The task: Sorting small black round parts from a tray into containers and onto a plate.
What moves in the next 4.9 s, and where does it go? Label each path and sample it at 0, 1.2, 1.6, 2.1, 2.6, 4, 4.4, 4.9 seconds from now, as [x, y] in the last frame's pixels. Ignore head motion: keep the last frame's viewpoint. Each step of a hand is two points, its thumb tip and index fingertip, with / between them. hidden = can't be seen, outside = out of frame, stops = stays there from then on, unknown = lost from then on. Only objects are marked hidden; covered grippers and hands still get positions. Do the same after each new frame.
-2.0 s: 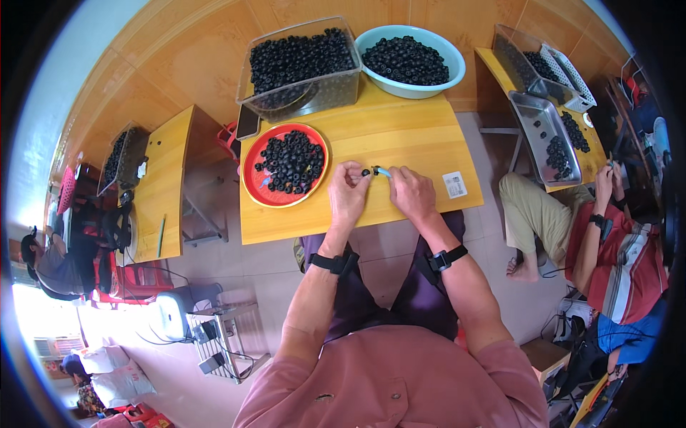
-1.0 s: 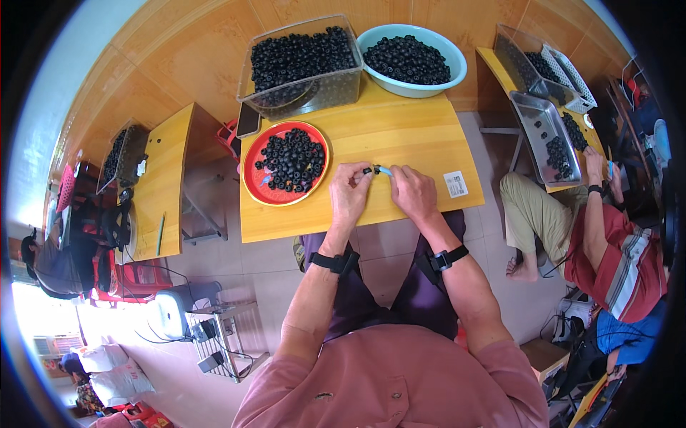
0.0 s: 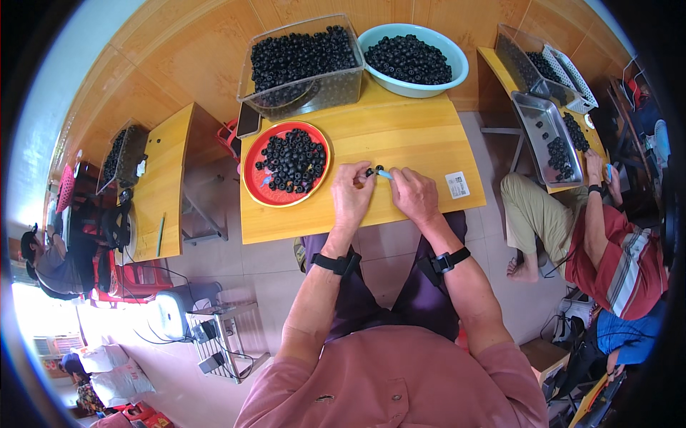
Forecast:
light blue pen-shaped tool: [385, 174] [391, 170] [395, 162] [393, 165] [386, 172] stops
left hand: [373, 176]/[368, 164] [356, 173]/[354, 165] [353, 168]/[349, 154] [372, 171]/[369, 161] [371, 174]/[364, 162] [370, 175]/[369, 167] [301, 165]/[290, 150] [270, 190]/[246, 181]

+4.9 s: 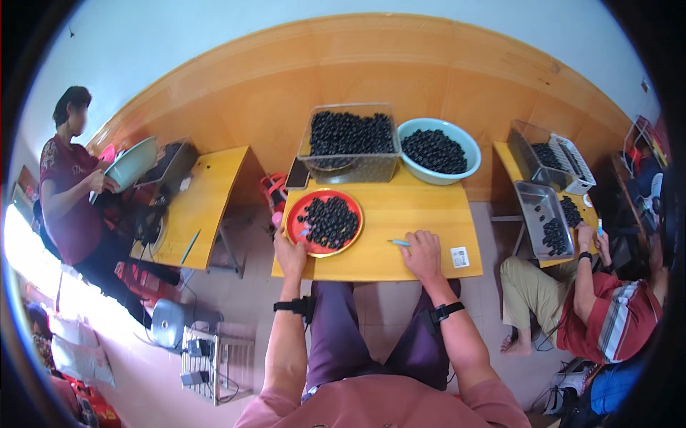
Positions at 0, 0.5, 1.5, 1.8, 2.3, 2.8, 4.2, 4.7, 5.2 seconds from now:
red floral plate: [324, 223] [333, 234] [481, 150] [478, 144] [456, 127] [451, 124] [366, 121] [376, 127] [380, 126]
left hand: [301, 240]/[281, 227] [312, 258]/[304, 243] [334, 244]/[332, 236] [333, 246]/[334, 240] [334, 249]/[336, 246] [335, 249]/[336, 245] [345, 253]/[345, 249] [319, 215]/[305, 202] [301, 189]/[292, 182]
right hand: [403, 246]/[409, 237] [389, 246]/[395, 241] [499, 165]/[493, 165] [490, 149]/[486, 149] [469, 139]/[477, 134] [477, 137]/[478, 129] [387, 117]/[389, 111] [392, 127]/[396, 132] [398, 125]/[400, 132]

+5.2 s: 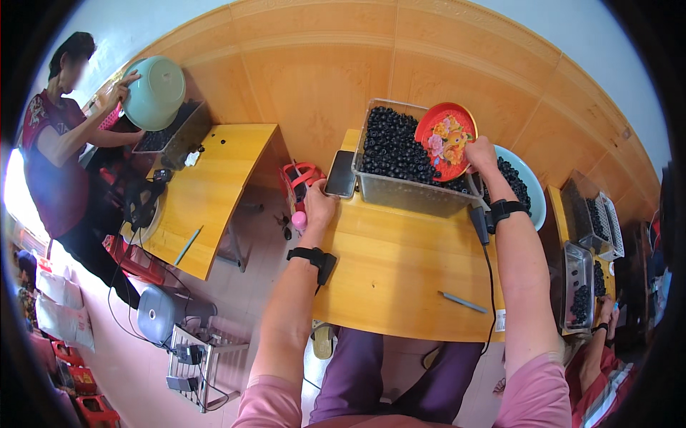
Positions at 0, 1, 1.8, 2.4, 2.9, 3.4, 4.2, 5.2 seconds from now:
red floral plate: [446, 141] [433, 143] [422, 156] [423, 155] [426, 146] [439, 169] [372, 258] [391, 241]
left hand: [333, 193]/[323, 182] [361, 156]/[361, 152] [360, 160]/[360, 155] [361, 160]/[361, 149] [359, 158]/[357, 151] [371, 196]/[352, 177] [344, 277]/[328, 245] [375, 206]/[366, 182]
right hand: [467, 146]/[465, 153] [446, 151]/[441, 147] [439, 159]/[434, 156] [442, 165]/[439, 163] [449, 160]/[445, 157] [467, 192]/[461, 187] [449, 248]/[448, 253] [420, 230]/[425, 217]

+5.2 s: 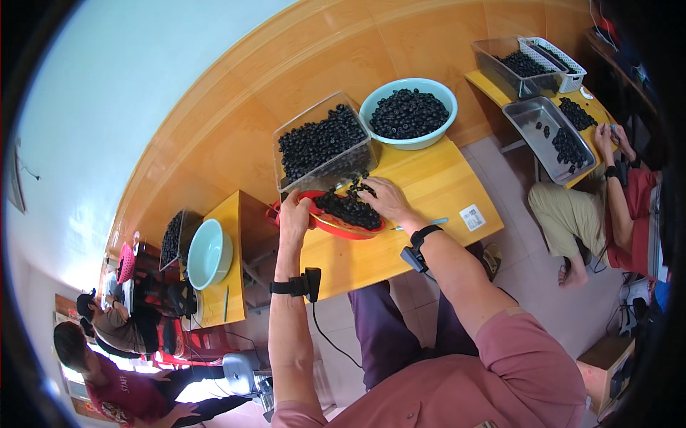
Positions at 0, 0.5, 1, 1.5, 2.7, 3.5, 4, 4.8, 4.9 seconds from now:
red floral plate: [341, 215] [344, 207] [337, 210] [322, 212] [306, 298] [330, 249] stops
handful of black round parts: hidden hidden hidden hidden hidden hidden hidden [342, 137] [367, 152]
left hand: [306, 200]/[299, 189] [311, 181]/[305, 174] [325, 180]/[318, 160] [304, 210]/[296, 186] [287, 320]/[275, 310] [321, 268]/[311, 264] [314, 268]/[310, 261] stops
right hand: [361, 193]/[365, 180] [358, 195]/[364, 181] [359, 198]/[364, 179] [359, 198]/[363, 177] [330, 229]/[318, 220] [318, 179]/[311, 161] [321, 160]/[318, 157] [330, 138]/[329, 136] [348, 150]/[347, 148]

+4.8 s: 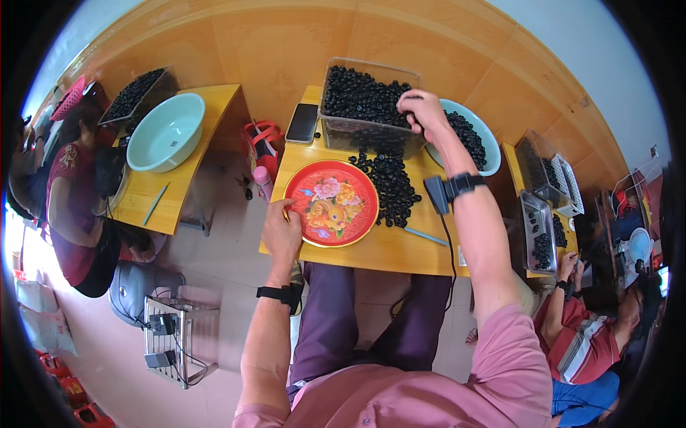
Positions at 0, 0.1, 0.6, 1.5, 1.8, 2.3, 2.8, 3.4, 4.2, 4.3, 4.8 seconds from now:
red floral plate: [331, 203] [332, 203] [332, 203] [331, 198] [335, 198] [331, 198] [331, 198] [333, 195] [325, 187] stops
light blue pen-shaped tool: [424, 235] [424, 235] [424, 235] [424, 235] [424, 235] [424, 235] [424, 235] [418, 235] [408, 237] [410, 238] [420, 232]
small black round part: hidden hidden hidden hidden hidden hidden hidden hidden [364, 225] [365, 224] [387, 226]
handful of black round parts: [413, 116] [424, 144] [428, 177] hidden hidden hidden hidden hidden hidden hidden hidden
left hand: [293, 210]/[292, 201] [293, 210]/[292, 201] [292, 208]/[291, 199] [292, 195]/[282, 187] [292, 194]/[279, 183] [284, 197]/[275, 190] [269, 188]/[264, 184] [323, 228]/[317, 209] [369, 229]/[360, 220] [369, 230]/[361, 220] [388, 229]/[391, 220]
right hand: [401, 107]/[401, 104] [409, 130]/[409, 127] [421, 172]/[422, 171] [405, 184]/[398, 174] [415, 194]/[418, 178] [442, 405]/[451, 409] outside [424, 242]/[426, 235] [415, 242]/[419, 238] [416, 243]/[420, 239] [426, 239]/[429, 233]

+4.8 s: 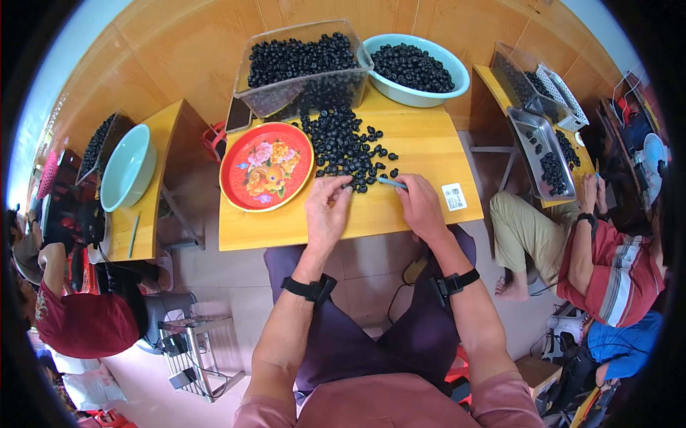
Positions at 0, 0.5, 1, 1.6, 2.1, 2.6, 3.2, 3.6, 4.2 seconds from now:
light blue pen-shaped tool: [393, 183] [390, 174] [386, 170] [381, 165] [371, 174] [365, 181] [364, 180] [369, 174] [374, 170]
right hand: [399, 188]/[400, 181] [391, 177]/[390, 165] [388, 173]/[387, 165] [388, 173]/[387, 160] [378, 181]/[377, 171] [378, 185]/[374, 177] [380, 187]/[372, 175] [383, 182]/[378, 171] [382, 177]/[381, 168]

